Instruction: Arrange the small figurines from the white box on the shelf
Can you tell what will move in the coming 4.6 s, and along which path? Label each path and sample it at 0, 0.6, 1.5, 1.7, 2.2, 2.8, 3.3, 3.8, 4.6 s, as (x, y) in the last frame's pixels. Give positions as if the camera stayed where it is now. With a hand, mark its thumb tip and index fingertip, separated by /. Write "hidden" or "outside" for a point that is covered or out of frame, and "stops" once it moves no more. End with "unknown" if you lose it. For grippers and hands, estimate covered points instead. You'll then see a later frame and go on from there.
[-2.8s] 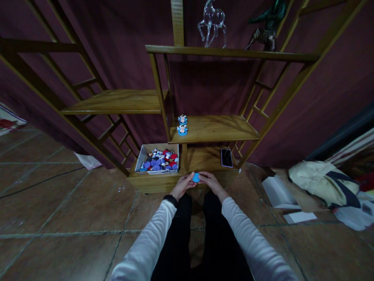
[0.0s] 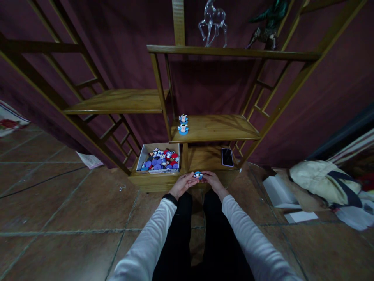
small figurine with blue base: (198, 176) (197, 175) (197, 175) (198, 175) (200, 174) (206, 170) (212, 168) (216, 164) (232, 145)
left hand: (194, 174)/(197, 176) (194, 172)/(196, 179) (195, 174)/(194, 175) (196, 174)/(195, 175) (198, 175)/(197, 173) (211, 176)/(207, 171) (216, 173)/(212, 167) (221, 170)/(215, 163) (235, 152)/(232, 144)
right hand: (202, 175)/(201, 174) (201, 174)/(199, 173) (202, 174)/(199, 174) (202, 173)/(199, 175) (203, 172)/(200, 173) (210, 172)/(209, 168) (218, 171)/(216, 166) (223, 170)/(221, 165) (239, 151)/(238, 145)

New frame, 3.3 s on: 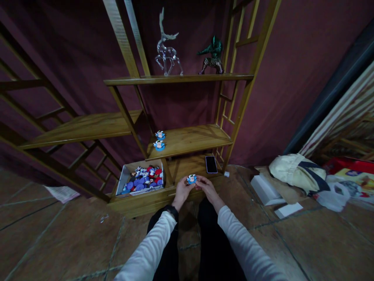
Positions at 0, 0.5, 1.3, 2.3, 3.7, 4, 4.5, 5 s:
small figurine with blue base: (192, 180) (195, 176) (205, 155) (220, 132) (217, 134) stops
left hand: (196, 184)/(193, 179) (200, 181)/(195, 174) (209, 161)/(205, 154) (223, 137)/(219, 133) (220, 138)/(216, 133) (220, 138)/(217, 134) (220, 139)/(217, 135) (217, 138)/(215, 128)
right hand: (197, 183)/(196, 177) (202, 180)/(201, 175) (211, 160)/(211, 155) (208, 177)/(206, 176) (203, 178)/(200, 179) stops

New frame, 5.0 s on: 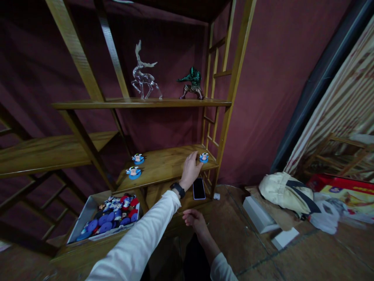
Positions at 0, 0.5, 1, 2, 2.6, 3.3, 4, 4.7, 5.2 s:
left hand: (202, 163)/(199, 152) (172, 226)/(181, 218) (154, 238)/(161, 232) (146, 243)/(150, 239) (145, 248)/(149, 242) (126, 228)/(129, 224) (105, 215)/(108, 211) (110, 225)/(116, 213) unknown
right hand: (186, 215)/(185, 214) (183, 216)/(182, 217) (200, 191)/(198, 186) (200, 161)/(208, 152) (201, 165)/(208, 154) (156, 235)/(148, 238) (125, 224)/(114, 229) (125, 210)/(119, 202) (123, 208)/(120, 204)

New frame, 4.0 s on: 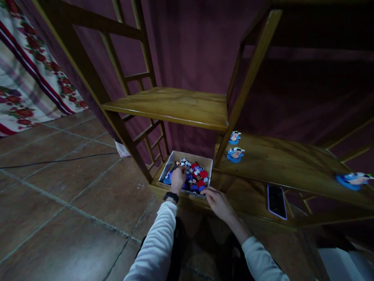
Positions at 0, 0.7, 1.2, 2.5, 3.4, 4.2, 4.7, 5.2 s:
left hand: (185, 171)/(186, 169) (185, 181)/(190, 173) unknown
right hand: (208, 195)/(199, 194) (199, 175)/(195, 165) (199, 173)/(197, 168) (202, 172)/(199, 167) stops

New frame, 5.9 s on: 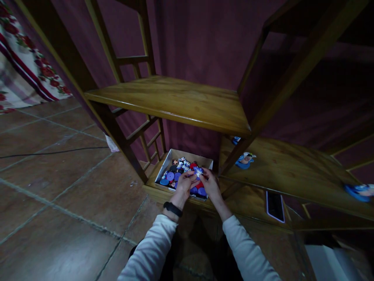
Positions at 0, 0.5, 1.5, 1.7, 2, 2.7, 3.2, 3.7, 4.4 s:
left hand: (197, 175)/(194, 173) (197, 175)/(193, 174) (197, 177)/(194, 175) (198, 176)/(195, 173) (198, 176)/(195, 174) (199, 174)/(196, 169) (199, 172)/(199, 166) (196, 173)/(195, 169) (196, 175)/(194, 171)

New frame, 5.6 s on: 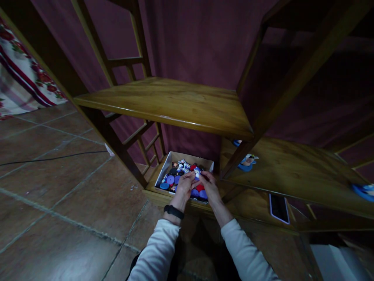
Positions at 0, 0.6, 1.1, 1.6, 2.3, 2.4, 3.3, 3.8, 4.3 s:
small purple and white figurine: (197, 173) (198, 173) (198, 173) (197, 171) (198, 174) (198, 175) (197, 192) (205, 235) (218, 239)
left hand: (196, 174)/(197, 173) (199, 174)/(200, 173) (196, 176)/(197, 176) (198, 174)/(192, 163) (195, 176)/(196, 170) (195, 176)/(196, 170) (195, 196)/(192, 192) (203, 237)/(199, 227) (216, 243)/(211, 233)
right hand: (200, 176)/(200, 174) (200, 177)/(198, 176) (200, 178)/(196, 178) (199, 175)/(201, 167) (199, 177)/(197, 171) (199, 177)/(197, 172) (201, 197)/(199, 188) (211, 244)/(204, 228) (223, 250)/(217, 233)

